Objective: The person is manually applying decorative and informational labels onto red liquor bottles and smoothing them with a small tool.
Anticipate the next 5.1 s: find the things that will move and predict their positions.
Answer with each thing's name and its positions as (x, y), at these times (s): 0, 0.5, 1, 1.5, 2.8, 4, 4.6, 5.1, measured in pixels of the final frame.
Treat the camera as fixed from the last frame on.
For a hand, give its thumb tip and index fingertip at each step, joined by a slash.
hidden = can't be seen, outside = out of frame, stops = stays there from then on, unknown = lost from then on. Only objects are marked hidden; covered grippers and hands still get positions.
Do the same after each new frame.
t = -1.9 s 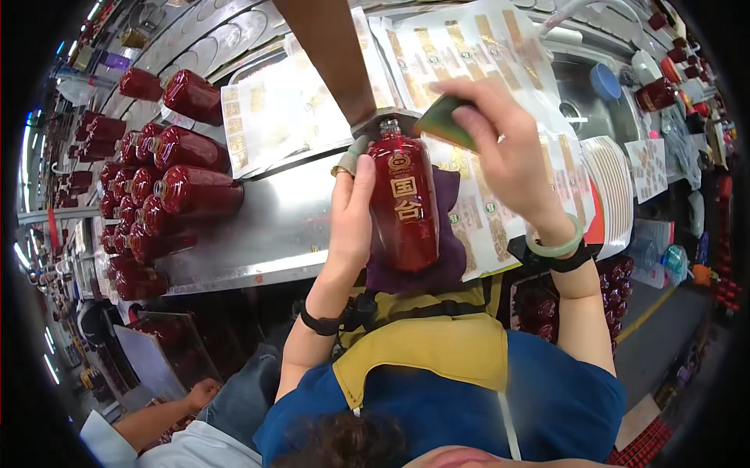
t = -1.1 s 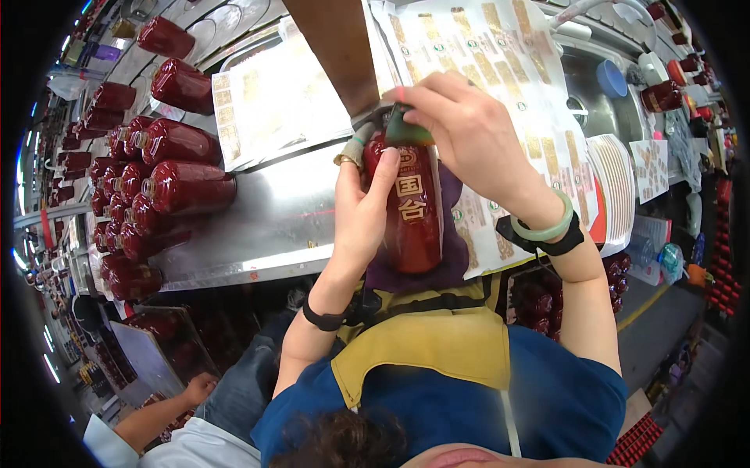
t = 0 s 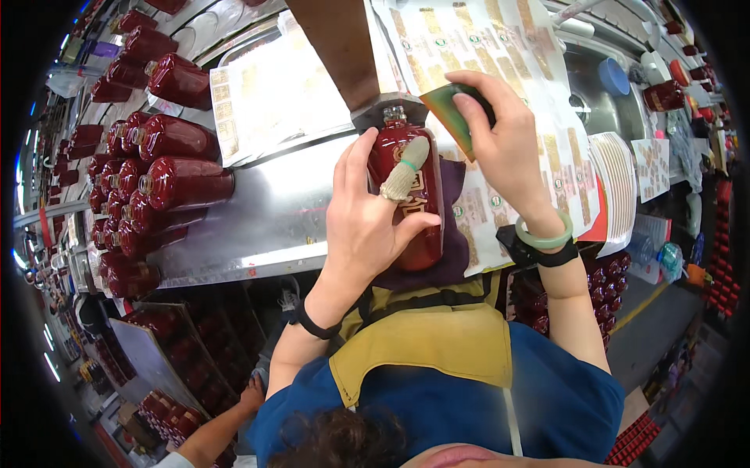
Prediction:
green scraper card: (455, 115) (399, 125) (420, 187) (477, 166) (381, 160) (444, 174) (453, 101) hidden
left hand: (437, 218)/(412, 156) (334, 185)/(354, 140) (328, 187)/(359, 153) (390, 180)/(388, 156) (312, 181)/(341, 151) (401, 188)/(370, 145) (422, 235)/(406, 161) (350, 205)/(338, 136)
right hand: (461, 99)/(456, 80) (421, 142)/(399, 120) (457, 192)/(437, 190) (452, 169)/(456, 141) (401, 161)/(385, 147) (445, 165)/(458, 142) (467, 96)/(456, 79) (539, 97)/(534, 83)

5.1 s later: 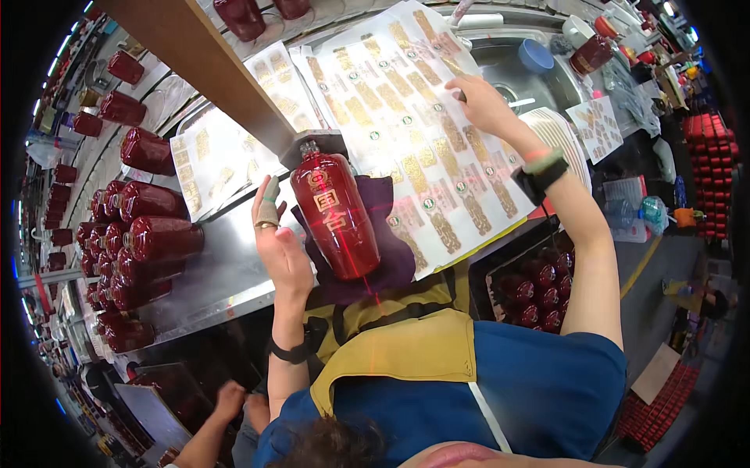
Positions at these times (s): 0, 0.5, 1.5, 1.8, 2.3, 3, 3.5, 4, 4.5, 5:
green scraper card: hidden hidden hidden hidden hidden (502, 91) (431, 138) (420, 245) (402, 214) (403, 216)
gold band label with green seal: hidden hidden (468, 115) (481, 104) (499, 99) (449, 93) (344, 200) (364, 279) (352, 235) (354, 235)
left hand: (283, 229)/(274, 178) (269, 239)/(266, 182) (262, 240)/(265, 183) (257, 238)/(259, 185) (250, 234)/(250, 182) (366, 166)/(340, 108) (348, 212)/(345, 170) (344, 287)/(336, 261) (321, 247)/(309, 223) (315, 240)/(310, 224)
right hand: (458, 97)/(450, 87) (457, 85)/(432, 75) (467, 105)/(455, 97) (478, 88)/(482, 81) (495, 75)/(504, 76) (457, 91)/(452, 77) (388, 154)/(374, 113) (391, 270)/(397, 258) (374, 230)/(384, 223) (374, 229)/(382, 220)

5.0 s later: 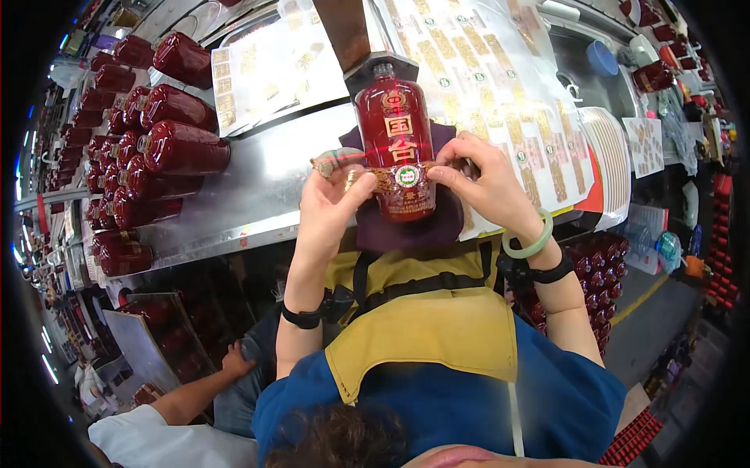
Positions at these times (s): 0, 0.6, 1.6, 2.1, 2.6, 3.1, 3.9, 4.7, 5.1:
green scraper card: (465, 168) (467, 166) (467, 166) (467, 165) (466, 166) (487, 137) (463, 168) (466, 148) (429, 206)
left hand: (363, 174)/(359, 157) (365, 176)/(360, 158) (368, 177)/(362, 159) (368, 178)/(361, 159) (369, 179)/(361, 158) (372, 179)/(360, 156) (378, 181)/(354, 135) (376, 182)/(354, 135) (341, 222)/(336, 145)
right hand: (432, 175)/(441, 169) (436, 169)/(442, 167) (436, 169)/(442, 166) (436, 169)/(441, 166) (435, 170)/(440, 166) (470, 144)/(478, 120) (424, 184)/(430, 137) (454, 163)/(453, 128) (440, 242)/(425, 234)

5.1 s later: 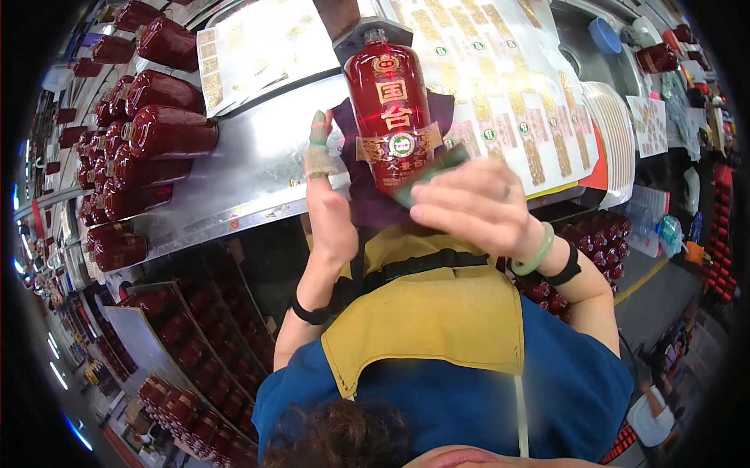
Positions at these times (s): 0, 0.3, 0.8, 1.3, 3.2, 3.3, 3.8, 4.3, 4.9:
green scraper card: (429, 175) (453, 169) (486, 145) (465, 131) (419, 141) (465, 102) (410, 100) (403, 97) (394, 94)
gold band label with green seal: (401, 146) (400, 143) (405, 144) (410, 146) hidden (424, 142) (412, 144) (386, 147) (406, 141)
left hand: (333, 194)/(328, 114) (419, 249)/(398, 162) (411, 185)/(349, 111) (415, 180)/(351, 105) (414, 180)/(368, 113) (418, 184)/(385, 117) (423, 181)/(355, 115) (406, 185)/(347, 123) (414, 177)/(351, 107)
right hand: (441, 215)/(425, 206) (454, 180)/(455, 158) (462, 146)/(463, 117) (426, 138)/(436, 98) (424, 127)/(423, 107) (460, 100)/(459, 76) (432, 127)/(423, 115) (429, 141)/(421, 134) (426, 120)/(415, 109)

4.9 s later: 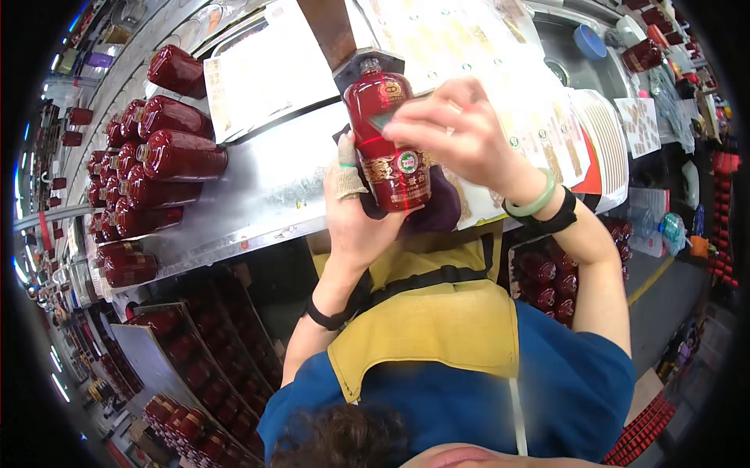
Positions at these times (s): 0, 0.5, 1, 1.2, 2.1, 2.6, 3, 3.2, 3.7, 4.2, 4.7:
green scraper card: (386, 122) (461, 124) (452, 148) (446, 153) (446, 140) (439, 153) (408, 206) (416, 162) (424, 155) (420, 165) (386, 148)
gold band label with green seal: (402, 164) (393, 167) (393, 168) (393, 171) (390, 175) (389, 173) (392, 171) (383, 174) (387, 171) (399, 164) hidden
left hand: (411, 197)/(349, 135) (414, 198)/(361, 136) (398, 201)/(360, 152) (392, 199)/(371, 167) (421, 203)/(420, 158) (402, 197)/(349, 145) (412, 194)/(358, 139) (403, 191)/(347, 139) (406, 199)/(364, 149) (399, 200)/(364, 151) (409, 195)/(339, 145)
right hand: (417, 143)/(405, 134) (425, 134)/(434, 117) (413, 162)/(422, 140) (404, 168)/(423, 146) (456, 126)/(450, 112) (440, 147)/(437, 126) (427, 215)/(409, 214) (433, 196)/(415, 187) (433, 191)/(416, 186) (437, 196)/(419, 187) (412, 186)/(396, 172)

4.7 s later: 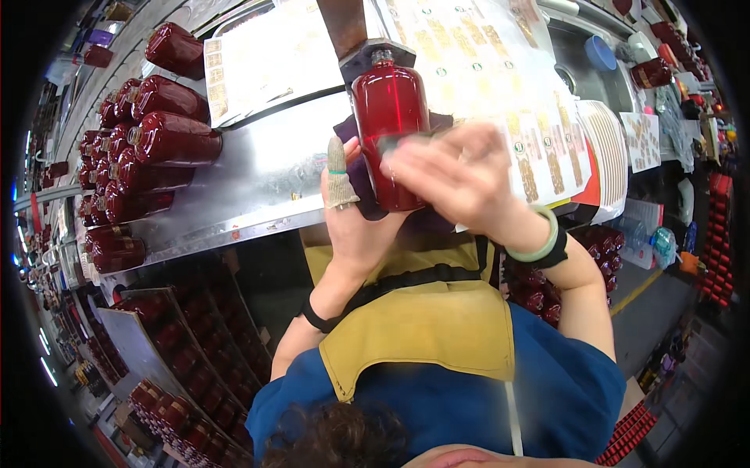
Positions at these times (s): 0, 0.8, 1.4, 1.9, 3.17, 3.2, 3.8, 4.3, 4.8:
green scraper card: (391, 145) (383, 167) (398, 208) (426, 152) (449, 177) (447, 177) (448, 164) stops
gold band label with green seal: hidden hidden (396, 164) (378, 170) (395, 166) stops
left hand: (409, 194)/(342, 137) (402, 199)/(348, 134) (404, 194)/(355, 130) (405, 192)/(353, 130) (402, 202)/(364, 148) (402, 202)/(364, 148) (407, 205)/(367, 149) (393, 162)/(354, 116) (392, 167)/(351, 121)
right hand: (416, 186)/(401, 171) (418, 174)/(403, 175) (426, 225)/(411, 224) (435, 191)/(422, 182) (452, 170)/(452, 150) (451, 171)/(451, 152) (424, 158)/(439, 147) stops

